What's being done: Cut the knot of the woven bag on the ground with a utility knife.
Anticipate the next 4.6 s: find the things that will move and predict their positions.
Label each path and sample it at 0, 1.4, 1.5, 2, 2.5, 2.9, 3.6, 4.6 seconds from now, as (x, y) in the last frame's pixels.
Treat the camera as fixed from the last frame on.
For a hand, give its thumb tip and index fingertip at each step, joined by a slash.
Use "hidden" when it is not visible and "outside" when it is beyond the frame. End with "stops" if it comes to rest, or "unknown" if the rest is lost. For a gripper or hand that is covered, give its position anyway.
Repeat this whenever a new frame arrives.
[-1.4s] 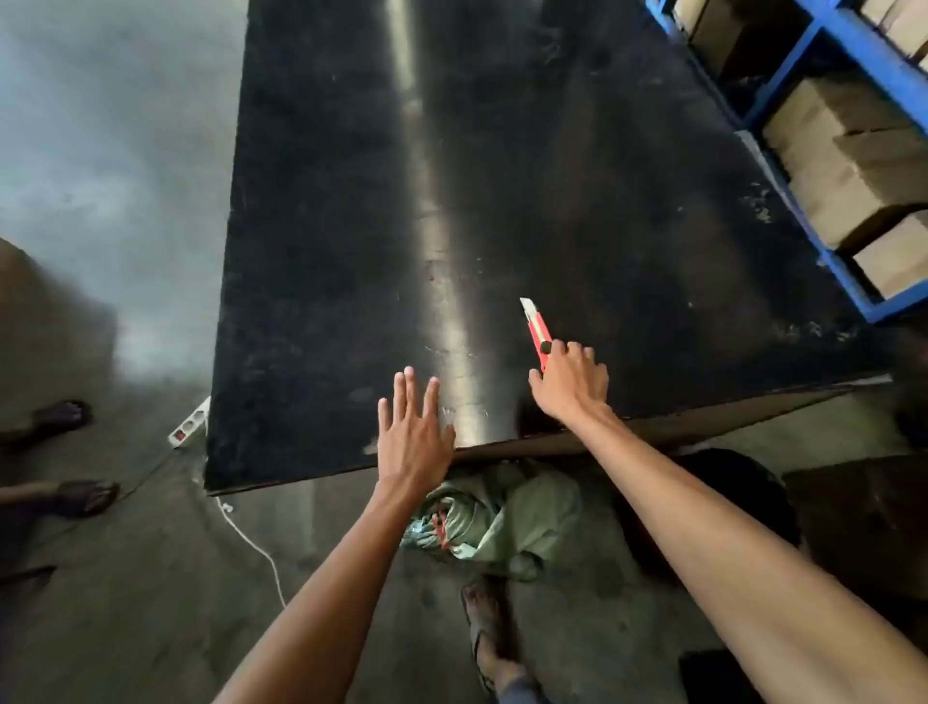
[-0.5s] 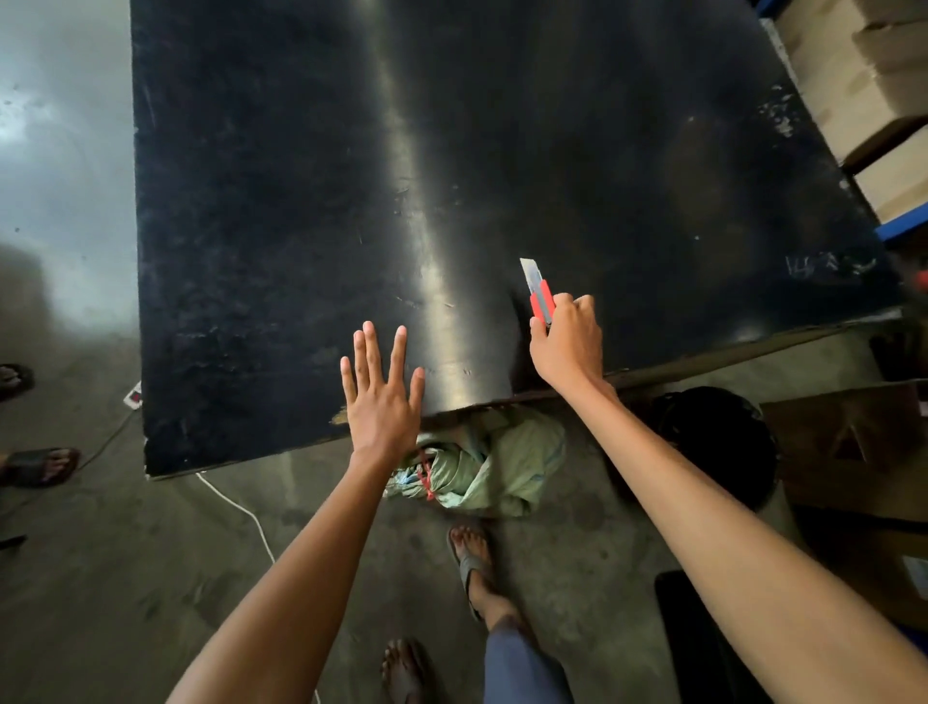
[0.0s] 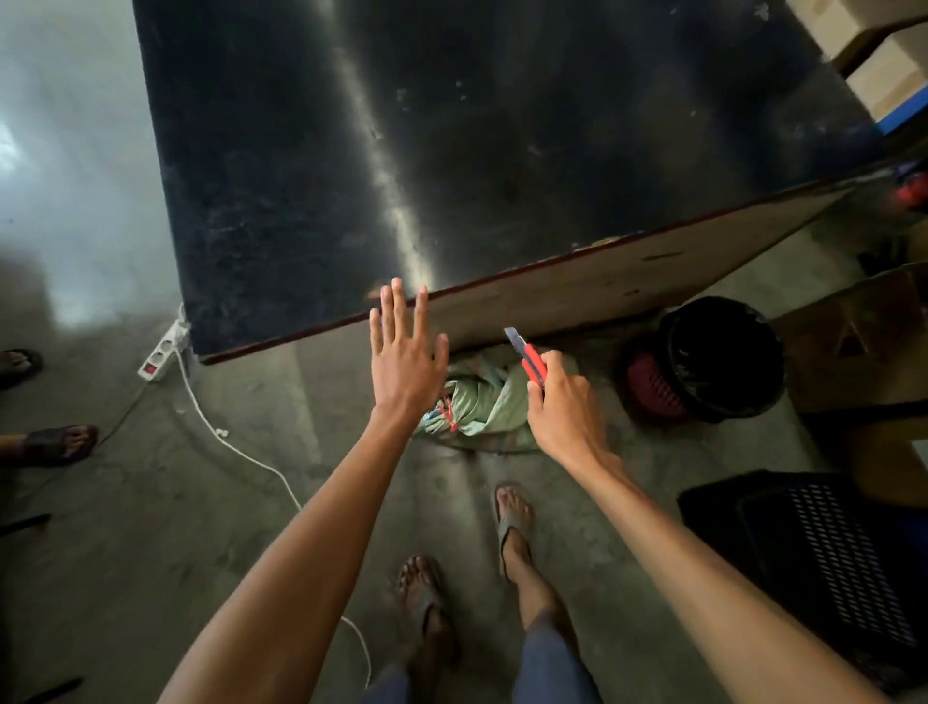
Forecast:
red utility knife: (529, 359) (485, 423) (488, 422) (523, 429) (566, 420) (535, 448) (521, 443) (524, 450)
green woven bag: (486, 402) (480, 417) (479, 424) (489, 441) (500, 429) (498, 435) (491, 434) (494, 442)
red plastic tie string: (448, 415) (448, 415) (447, 419) (481, 424) (526, 417) (504, 403) (504, 414) (511, 422)
left hand: (441, 336)/(417, 293) (435, 415)/(424, 425) (434, 420)/(424, 425) (476, 444)/(471, 415) (506, 422)/(499, 406) (486, 413)/(494, 395) (483, 417)/(486, 410) (486, 418)/(492, 429)
right hand: (532, 382)/(538, 371) (487, 430)/(486, 421) (490, 429)/(489, 421) (516, 434)/(516, 426) (559, 424)/(561, 421) (535, 454)/(530, 438) (529, 452)/(527, 432) (527, 457)/(527, 437)

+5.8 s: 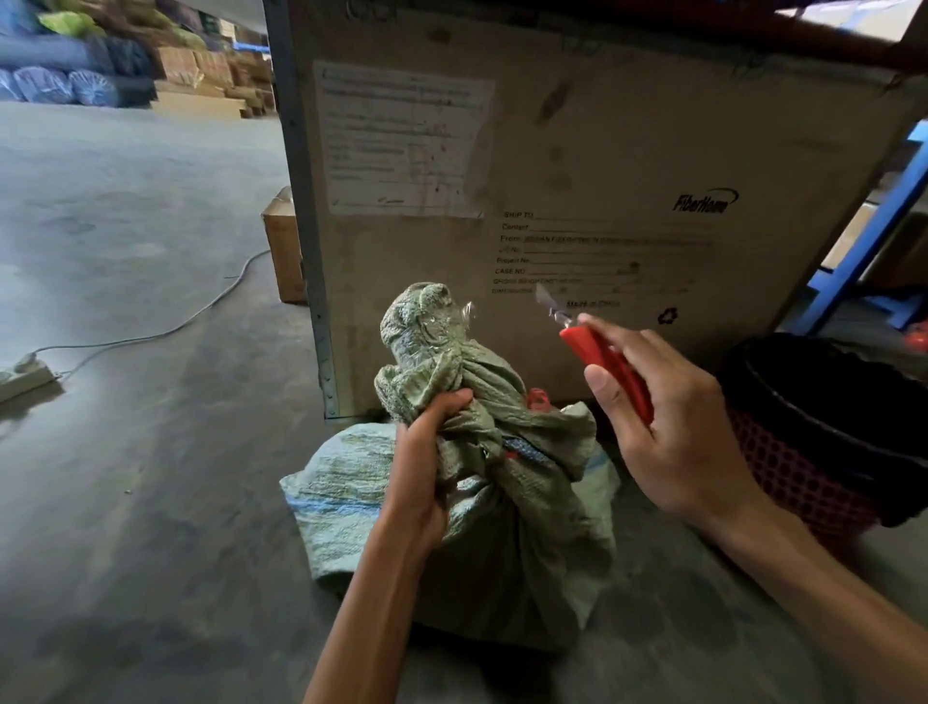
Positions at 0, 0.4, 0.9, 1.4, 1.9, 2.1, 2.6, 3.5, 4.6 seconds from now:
red utility knife: (597, 356) (515, 360) (480, 397) (470, 394) (472, 383) (470, 385) (477, 389) (560, 379) (530, 366)
green woven bag: (471, 486) (451, 490) (447, 499) (430, 504) (441, 499) (442, 501) (447, 500) (461, 505) (460, 507)
left hand: (479, 399)/(480, 392) (446, 405)/(478, 394) (389, 412)/(398, 398) (385, 412)/(413, 399) (411, 412)/(445, 393) (415, 412)/(450, 391) (409, 362)/(443, 375) (399, 363)/(426, 373) (447, 399)/(465, 423)
right hand: (592, 364)/(590, 316) (542, 377)/(506, 363) (501, 417)/(464, 403) (495, 412)/(464, 350) (493, 399)/(467, 346) (491, 401)/(464, 350) (496, 411)/(469, 351) (544, 382)/(532, 380) (495, 389)/(492, 379)

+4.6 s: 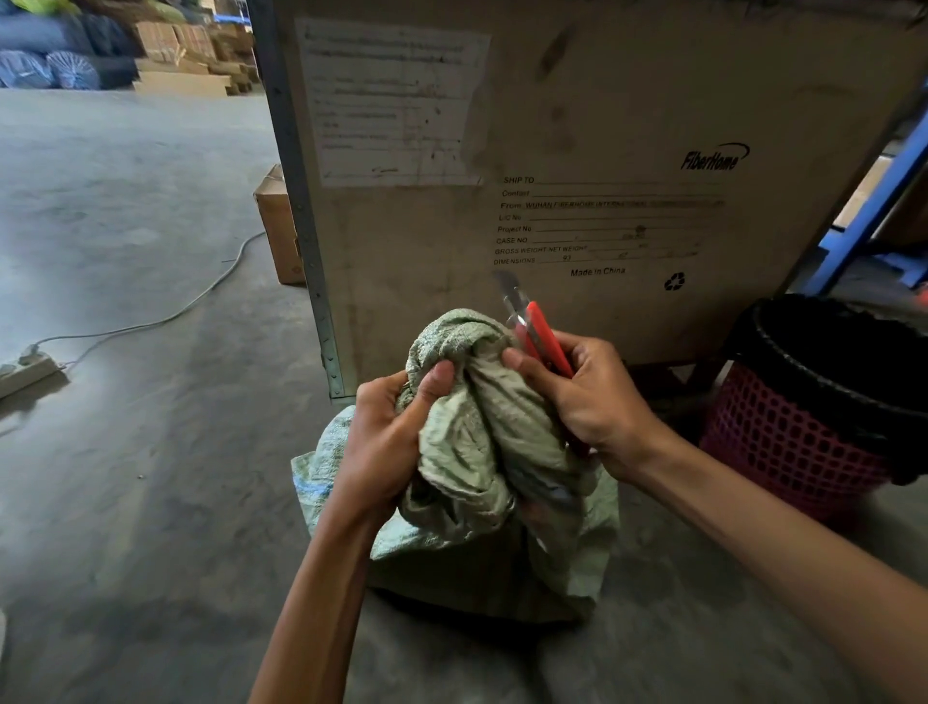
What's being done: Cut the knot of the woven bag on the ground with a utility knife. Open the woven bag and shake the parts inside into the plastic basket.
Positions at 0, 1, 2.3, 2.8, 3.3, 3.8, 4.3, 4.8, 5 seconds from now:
red utility knife: (539, 332) (624, 445) outside stops
green woven bag: (471, 479) (465, 497) (437, 506) (454, 484) (443, 471) (476, 457) (466, 437) (465, 448) (481, 462)
left hand: (453, 371)/(473, 395) (468, 377)/(434, 394) (493, 410)/(472, 423) (502, 487)/(501, 426) (519, 411)/(515, 457) (536, 395)/(509, 395) (506, 392)/(453, 379) (496, 383)/(486, 411) (497, 395)/(487, 415)
right hand: (502, 360)/(499, 350) (630, 452)/(626, 464) (473, 480)/(502, 438) (546, 401)/(576, 357) (504, 390)/(531, 303) (586, 277)/(588, 285) (560, 306)/(560, 312) (555, 338)/(564, 323) (560, 357)/(568, 338)

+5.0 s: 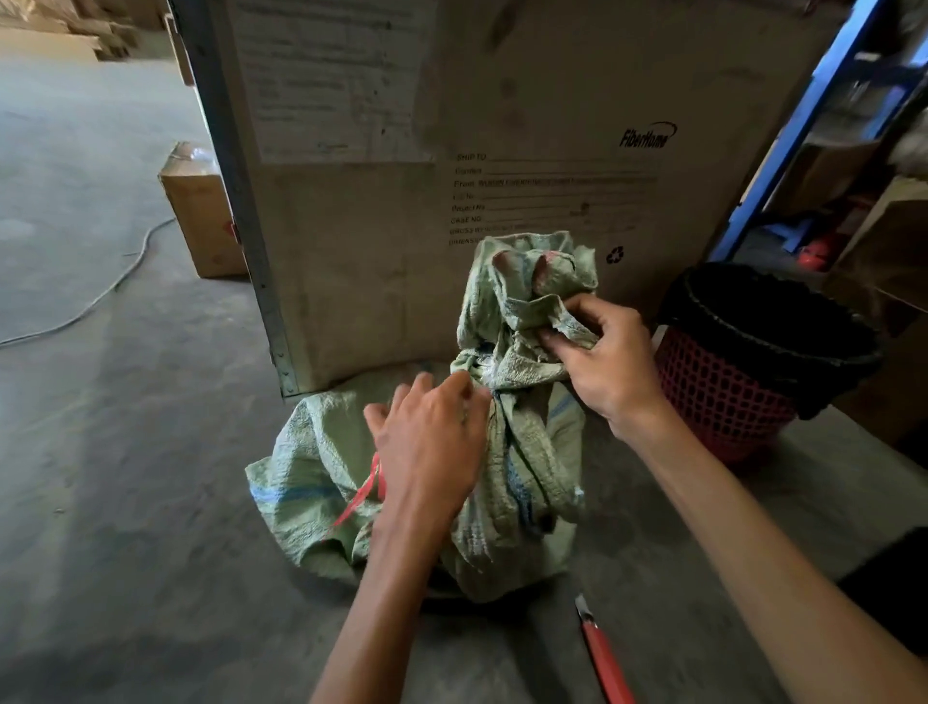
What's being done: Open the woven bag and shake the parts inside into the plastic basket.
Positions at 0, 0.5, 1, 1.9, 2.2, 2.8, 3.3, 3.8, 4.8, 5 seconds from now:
green woven bag: (471, 443) (468, 435) (468, 424) (458, 427) (451, 429) (478, 429) (469, 462) (485, 381) outside outside
left hand: (484, 375)/(472, 396) (442, 360)/(441, 394) (392, 367)/(413, 390) (332, 380)/(348, 388) (372, 374)/(391, 379) (263, 372)/(270, 384) (458, 418)/(371, 409) (382, 390)/(361, 352) outside outside
right hand: (538, 332)/(545, 313) (554, 316)/(556, 294) (644, 257)/(631, 276) (637, 309)/(641, 293) (532, 347)/(566, 384) (643, 328)/(646, 326) (545, 436)/(547, 432) (587, 318)/(574, 329) outside outside

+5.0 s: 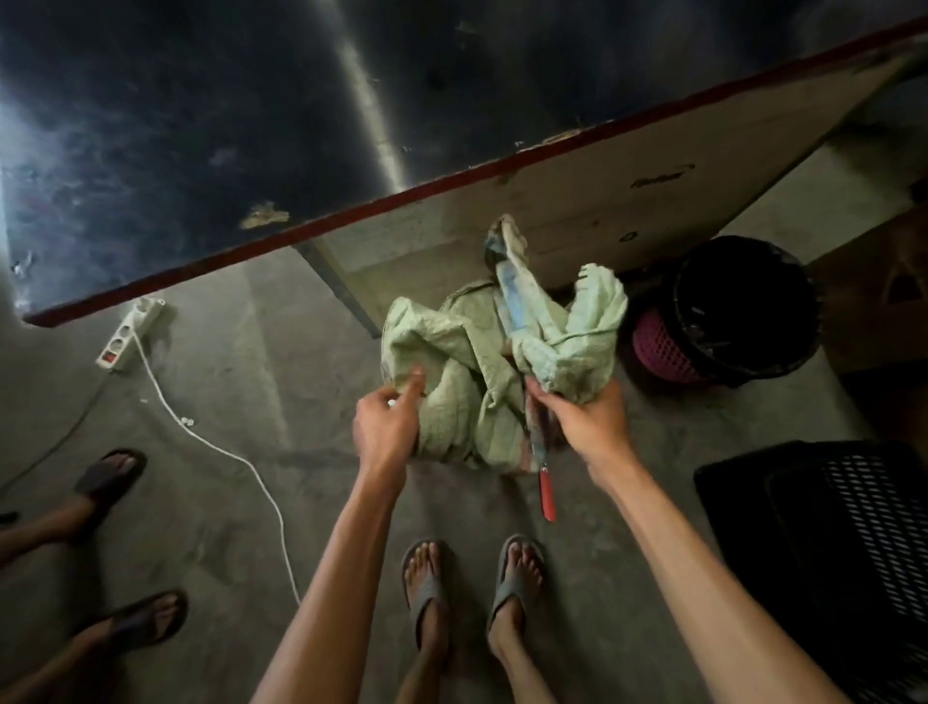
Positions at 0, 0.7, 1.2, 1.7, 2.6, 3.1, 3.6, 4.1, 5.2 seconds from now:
green woven bag: (490, 363) hidden hidden outside (895, 649) (747, 611) (781, 625) (775, 640) (744, 641)

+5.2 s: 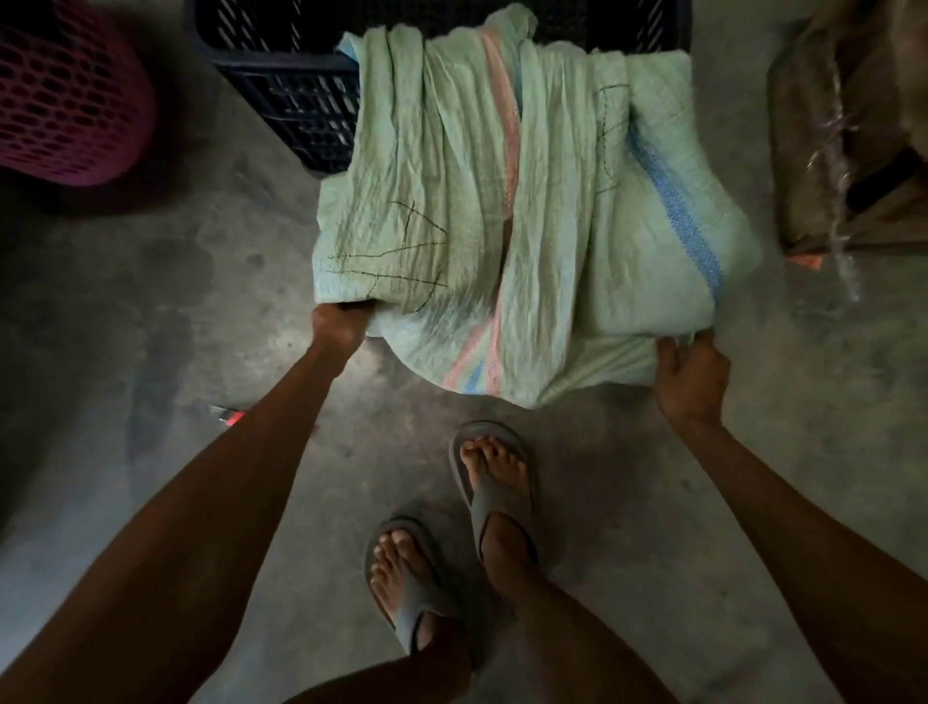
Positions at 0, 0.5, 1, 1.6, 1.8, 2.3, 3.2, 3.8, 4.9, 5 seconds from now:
green woven bag: (515, 218) (486, 207) (490, 212) (485, 224) (486, 213) hidden hidden hidden hidden hidden
left hand: (373, 310)/(362, 303) (352, 227)/(351, 247) (327, 282)/(319, 270) (352, 299)/(351, 323) (313, 276)/(315, 311) unknown
right hand: (665, 336)/(684, 337) (654, 256)/(658, 260) (687, 342)/(667, 341) (654, 359)/(650, 388) (703, 351)/(693, 392) unknown

